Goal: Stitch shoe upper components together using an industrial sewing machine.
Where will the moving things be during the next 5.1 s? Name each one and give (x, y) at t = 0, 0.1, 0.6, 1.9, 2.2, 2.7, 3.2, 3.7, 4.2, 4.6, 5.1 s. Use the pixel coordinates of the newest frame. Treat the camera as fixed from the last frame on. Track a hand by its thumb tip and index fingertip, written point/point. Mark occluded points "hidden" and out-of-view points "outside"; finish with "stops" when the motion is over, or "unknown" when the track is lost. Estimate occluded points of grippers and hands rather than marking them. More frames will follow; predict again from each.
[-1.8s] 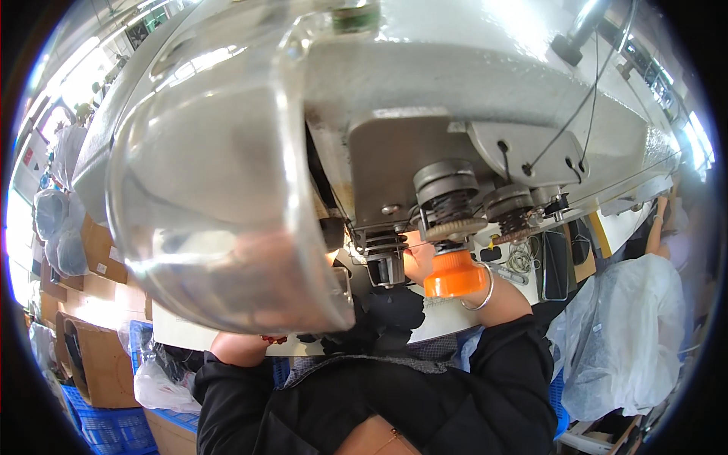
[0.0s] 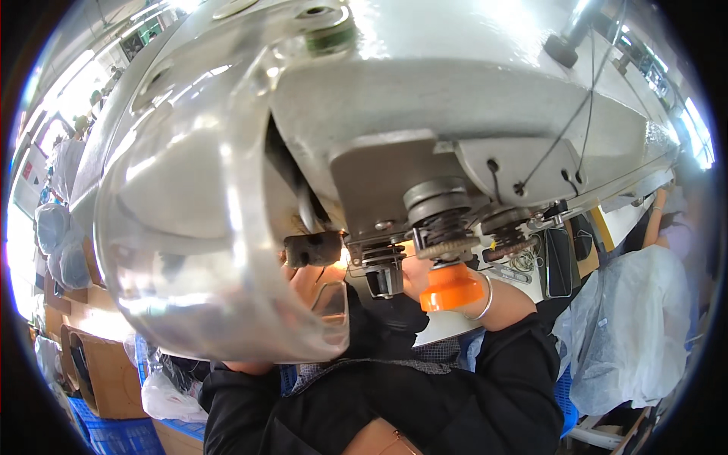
black shoe upper panel: (364, 309) (358, 312) (365, 314) (359, 315) (364, 314) (374, 320) (380, 316) (382, 316) (383, 313) hidden hidden
left hand: (336, 276)/(342, 263) (326, 275)/(329, 267) (314, 272)/(314, 259) (316, 282)/(323, 263) (317, 284)/(324, 260) (320, 289)/(322, 275) (330, 297)/(327, 289) (342, 294)/(340, 294) (329, 274)/(332, 263) (319, 269)/(313, 268) (320, 272)/(316, 261)
right hand: (388, 270)/(385, 258) (380, 281)/(385, 273) (366, 295)/(385, 289) (374, 287)/(365, 270) (366, 298)/(358, 278) (370, 301)/(362, 280) (380, 273)/(367, 257) (392, 276)/(371, 265) (373, 283)/(360, 269) (374, 275)/(359, 269) (370, 271)/(347, 249)

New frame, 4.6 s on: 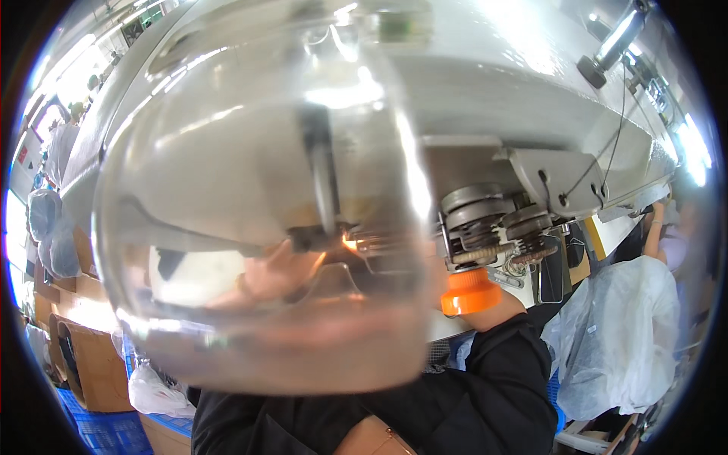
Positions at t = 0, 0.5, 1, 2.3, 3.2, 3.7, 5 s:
black shoe upper panel: hidden hidden hidden (172, 262) (174, 282) stops
left hand: (318, 264)/(312, 262) (320, 267)/(316, 256) (323, 256)/(312, 262) (163, 270)/(159, 270) (297, 270)/(310, 255) (287, 278)/(298, 275) (322, 267)/(319, 268)
right hand: (373, 273)/(358, 266) (370, 269)/(349, 245) (375, 274)/(357, 266) (451, 284)/(454, 265) (448, 284)/(452, 266) (444, 288)/(453, 269) (387, 273)/(386, 260)

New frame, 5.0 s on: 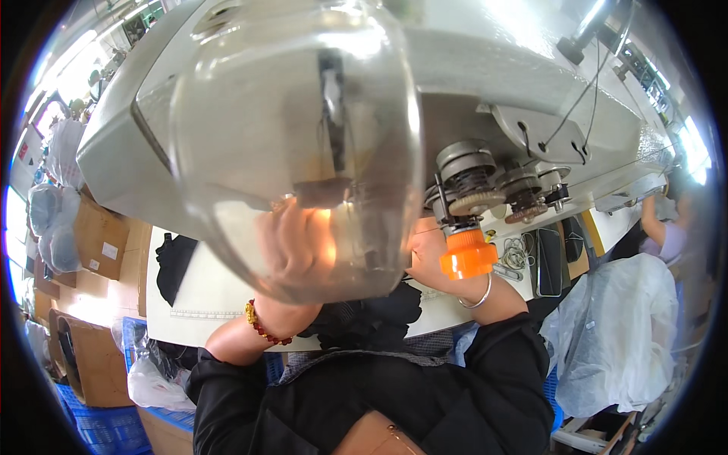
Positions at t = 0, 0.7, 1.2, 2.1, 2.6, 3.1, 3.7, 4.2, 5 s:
black shoe upper panel: hidden hidden hidden (359, 291) (371, 301) (356, 303) (370, 298) stops
left hand: (322, 255)/(318, 256) (324, 266)/(324, 256) (332, 262)/(325, 255) (338, 259)/(345, 250) (326, 264)/(331, 251) (319, 259)/(315, 239) (324, 263)/(333, 248) (312, 258)/(311, 236) (316, 262)/(322, 249)
right hand: (385, 261)/(384, 248) (390, 252)/(378, 228) (392, 242)/(372, 225) (397, 244)/(397, 236) (371, 284)/(378, 261) (369, 275)/(388, 266) (367, 288)/(386, 277) (366, 283)/(369, 267) (370, 274)/(357, 259)

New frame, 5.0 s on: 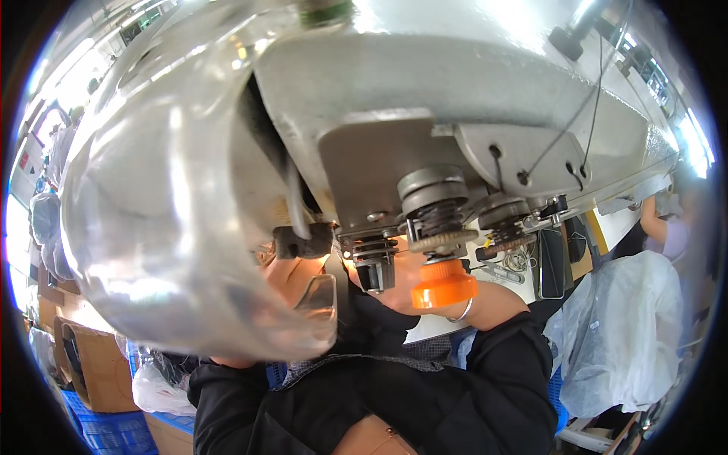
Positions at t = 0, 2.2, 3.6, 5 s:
black shoe upper panel: (364, 309) (368, 308) hidden (174, 267)
left hand: (310, 271)/(315, 258) (278, 297)/(279, 287) (323, 258)/(313, 261) (168, 266)/(165, 263)
right hand: (365, 283)/(350, 268) (369, 285)/(362, 253) (372, 268)/(349, 262) (448, 282)/(453, 262)

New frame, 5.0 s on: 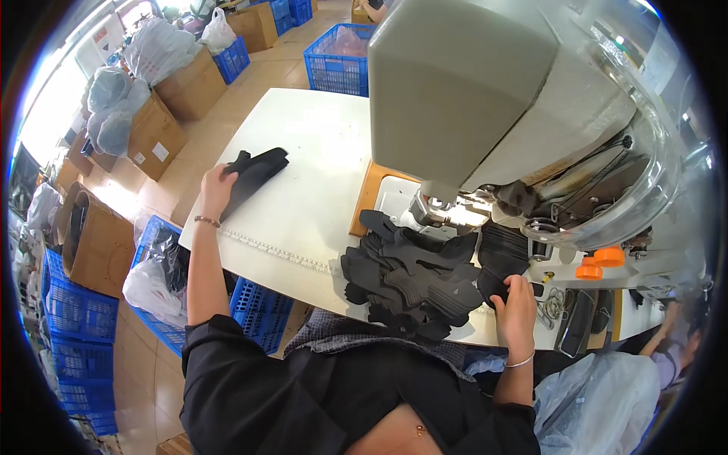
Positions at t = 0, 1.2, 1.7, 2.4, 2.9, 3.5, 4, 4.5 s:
black shoe upper panel: (250, 176) (264, 182) stops
black shoe upper panel: (494, 283) (459, 237) (462, 243) (483, 253) hidden hidden hidden hidden
small black overlay piece: (375, 222) (373, 222) (373, 225) (412, 247) hidden hidden hidden hidden
left hand: (237, 174)/(234, 170) (399, 265)/(421, 257) (368, 254)/(383, 240) (415, 243)/(433, 239) (427, 235)/(433, 233) (420, 234)/(429, 230) (430, 234)/(439, 231) (420, 248)/(432, 237)
right hand: (495, 301)/(509, 285) (487, 247)/(488, 241) (484, 244)/(480, 232) (480, 247)/(488, 248) (473, 239)/(481, 244) (479, 244)/(485, 246) (465, 246)/(477, 250) (487, 241)/(480, 225)

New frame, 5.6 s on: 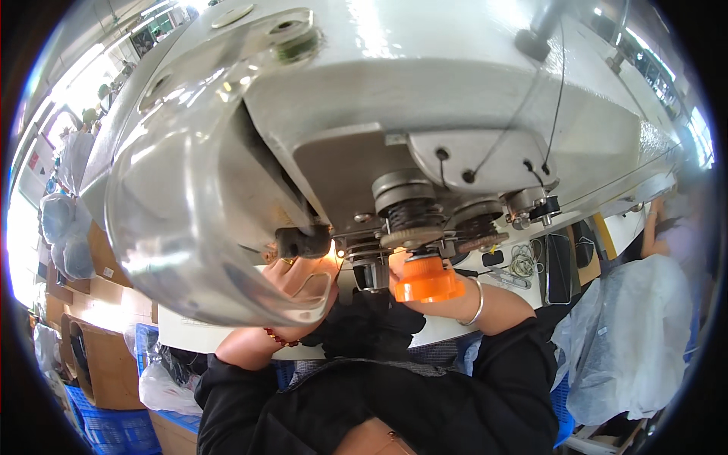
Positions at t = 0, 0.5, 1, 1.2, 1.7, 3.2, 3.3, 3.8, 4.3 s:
black shoe upper panel: (362, 298) (364, 305) (364, 308) (365, 310) (369, 309) (364, 304) (365, 304) (372, 306) (378, 311)
left hand: (331, 273)/(333, 263) (318, 280)/(318, 268) (323, 280)/(329, 268) (325, 275)/(326, 265) (327, 273)/(327, 258) (321, 285)/(332, 279) (325, 284)/(339, 273) (316, 293)/(329, 281) (329, 271)/(331, 261)
right hand: (377, 277)/(386, 272) (376, 289)/(378, 261) (368, 293)/(378, 289) (367, 290)/(386, 285) (365, 292)/(384, 276) (380, 265)/(382, 259) (382, 266)/(383, 260) (376, 273)/(371, 259) (363, 296)/(361, 263)

